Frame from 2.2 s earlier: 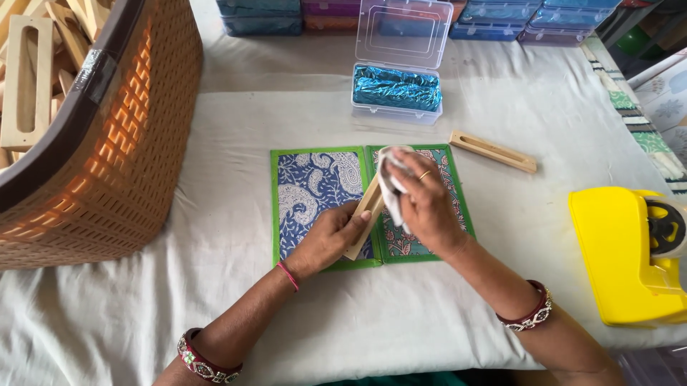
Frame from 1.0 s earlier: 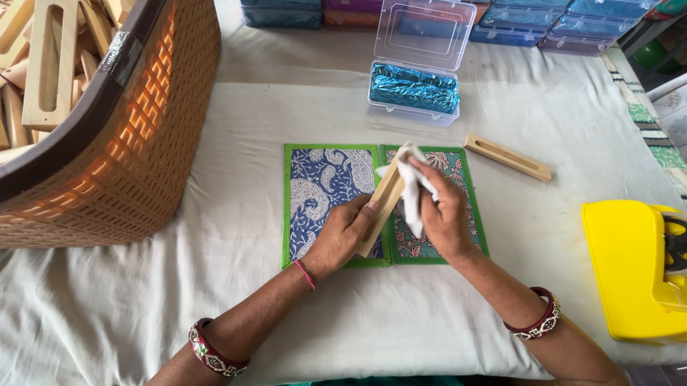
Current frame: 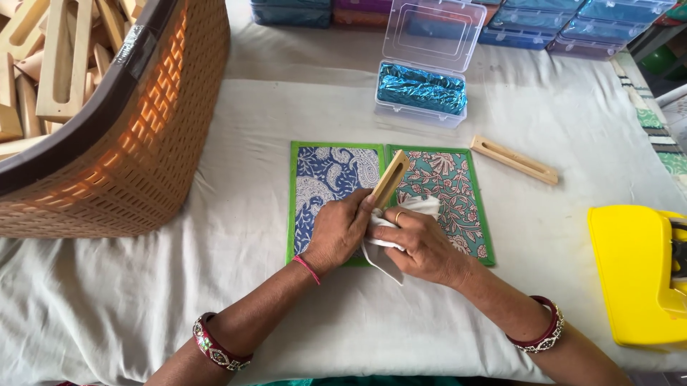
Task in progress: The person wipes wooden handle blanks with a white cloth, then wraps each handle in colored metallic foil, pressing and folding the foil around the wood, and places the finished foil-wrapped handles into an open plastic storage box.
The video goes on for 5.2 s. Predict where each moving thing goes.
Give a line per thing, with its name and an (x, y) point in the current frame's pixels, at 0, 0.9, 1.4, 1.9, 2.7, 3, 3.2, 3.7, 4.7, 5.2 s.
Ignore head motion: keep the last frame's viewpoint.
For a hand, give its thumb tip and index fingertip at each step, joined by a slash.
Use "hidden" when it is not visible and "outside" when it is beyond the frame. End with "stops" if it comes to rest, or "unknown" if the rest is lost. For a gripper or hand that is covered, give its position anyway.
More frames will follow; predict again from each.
slotted wooden handle blank: (383, 193) (384, 202) (392, 211) (406, 210) (377, 181) (362, 180) (374, 179) (370, 182) (392, 193) (380, 198)
white cloth: (395, 231) (415, 192) (428, 182) (441, 192) (398, 209) (386, 211) (392, 212) (384, 213) (431, 190) (399, 204)
left hand: (371, 197)/(372, 194) (374, 207)/(374, 206) (380, 203)/(385, 208) (401, 238)/(398, 195) (341, 177)/(370, 191) (341, 178)/(370, 186) (356, 196)/(373, 194) (357, 189)/(373, 189) (386, 212)/(381, 186) (362, 185)/(375, 216)
right hand: (385, 246)/(368, 233) (415, 197)/(405, 177) (430, 176)/(426, 150) (445, 166)/(441, 163) (363, 245)/(352, 213) (361, 256)/(345, 242) (363, 254)/(362, 241) (372, 237)/(373, 216) (442, 167)/(434, 165) (394, 208)/(395, 189)

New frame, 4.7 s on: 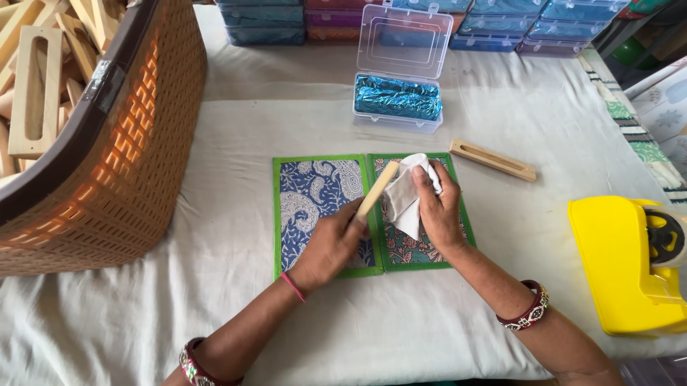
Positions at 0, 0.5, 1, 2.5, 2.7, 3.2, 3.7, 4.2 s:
slotted wooden handle blank: (371, 199) (360, 205) (365, 208) (360, 191) (358, 193) (343, 196) hidden hidden
slotted wooden handle blank: (493, 160) (493, 160) (493, 160) (484, 165) (477, 179) (354, 191) (323, 199) (325, 200)
white cloth: (408, 194) (377, 210) (395, 193) (533, 233) stops
left hand: (366, 218)/(361, 193) (341, 194)/(357, 224) (351, 201)/(361, 222) (329, 209)/(319, 172) (320, 208)/(312, 169) (314, 207)/(308, 165) stops
right hand: (418, 170)/(411, 170) (375, 214)/(374, 195) (396, 196)/(385, 181) (495, 175)/(497, 164) (487, 192)/(484, 176) (373, 208)/(379, 174) (356, 208)/(352, 175) (355, 208)/(350, 182)

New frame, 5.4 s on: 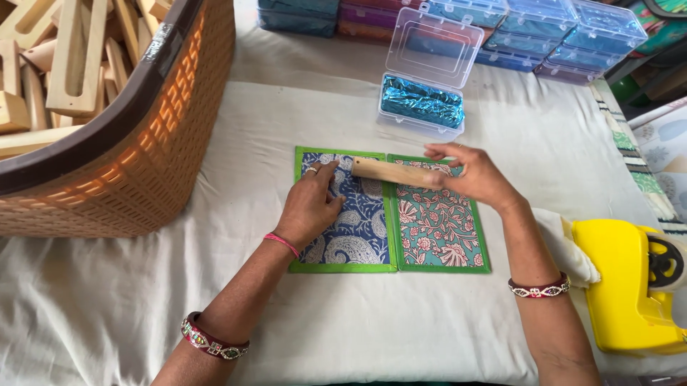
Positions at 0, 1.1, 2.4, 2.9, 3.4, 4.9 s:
slotted wooden handle blank: (398, 174) (398, 165) (275, 215) hidden hidden hidden
left hand: (341, 200)/(336, 161) (343, 198)/(340, 174) (222, 352)/(220, 310) outside outside outside
right hand: (426, 188)/(424, 150) (407, 184)/(408, 154) unknown

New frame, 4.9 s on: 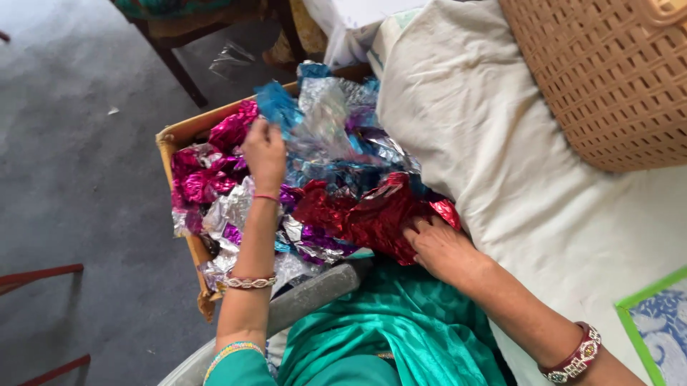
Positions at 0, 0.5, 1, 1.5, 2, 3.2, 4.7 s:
blue foil strip: (301, 123) (242, 129) (372, 182) (382, 182) (384, 179) hidden hidden
crumpled red foil: (376, 218) (375, 223) (344, 202) (344, 202) (344, 202) (344, 202) hidden
small light blue foil piece: hidden hidden hidden (337, 163) (302, 159) hidden hidden
bubble wrap piece: (338, 94) (338, 94) (338, 94) (338, 94) (338, 94) (399, 174) hidden
left hand: (276, 126)/(276, 134) (193, 131)/(197, 144) (393, 232)/(395, 229) (327, 181)/(321, 167) (263, 133)/(265, 138) (329, 148)/(322, 132) (305, 157)/(290, 173)
right hand: (419, 259)/(409, 233) (411, 255)/(400, 226) (378, 192)/(382, 163) (398, 194)/(407, 178) (403, 189)/(417, 178) (400, 195)/(399, 181) (399, 187)/(406, 174)

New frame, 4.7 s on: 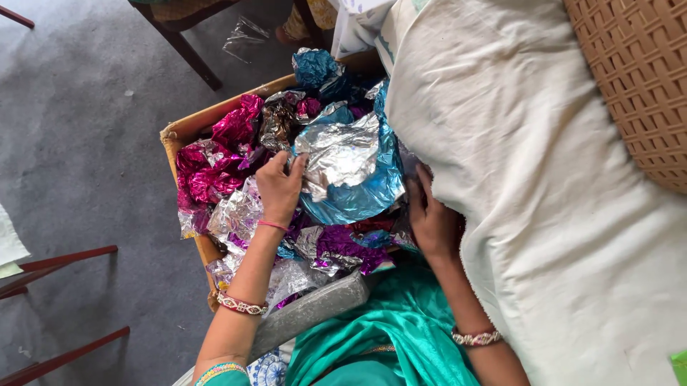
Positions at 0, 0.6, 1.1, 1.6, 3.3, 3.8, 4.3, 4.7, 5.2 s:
blue and silver foil sheet: (349, 163) (343, 181) (339, 177) (282, 147) (275, 141) (500, 282) outside outside outside
clear plastic film scrap: hidden (343, 165) (364, 162) (383, 179) hidden hidden hidden hidden hidden
left hand: (305, 155)/(288, 173) (326, 183)/(321, 179) (331, 205)/(336, 198) (246, 169)/(246, 158) (313, 167)/(312, 137) (494, 295)/(507, 274) outside outside outside
right hand: (407, 186)/(415, 172) (364, 187)/(359, 175) (371, 185)/(367, 178) (385, 232)/(386, 203) (372, 256)/(378, 241) outside outside outside outside

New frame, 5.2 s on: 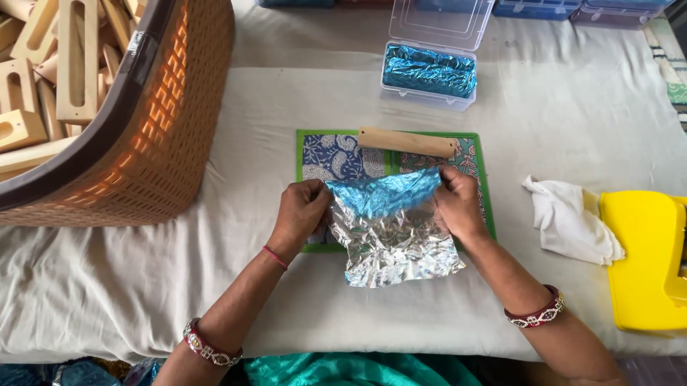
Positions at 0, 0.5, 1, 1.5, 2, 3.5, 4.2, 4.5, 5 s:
blue and silver foil sheet: (392, 225) (391, 226) (393, 218) (387, 223) (379, 222) (373, 219) (386, 221) stops
left hand: (331, 189)/(327, 205) (374, 252)/(387, 237) (389, 206)/(389, 173) (391, 233)/(384, 172) (351, 218)/(357, 182) (372, 250)/(374, 218) (392, 231)/(380, 183) stops
right hand: (427, 179)/(424, 187) (421, 182)/(428, 195) (418, 184)/(429, 196) (383, 225)/(384, 180) (372, 254)/(378, 185) (378, 249)/(377, 187) (406, 202)/(410, 172) (381, 196)/(383, 170) (421, 159)/(413, 129)

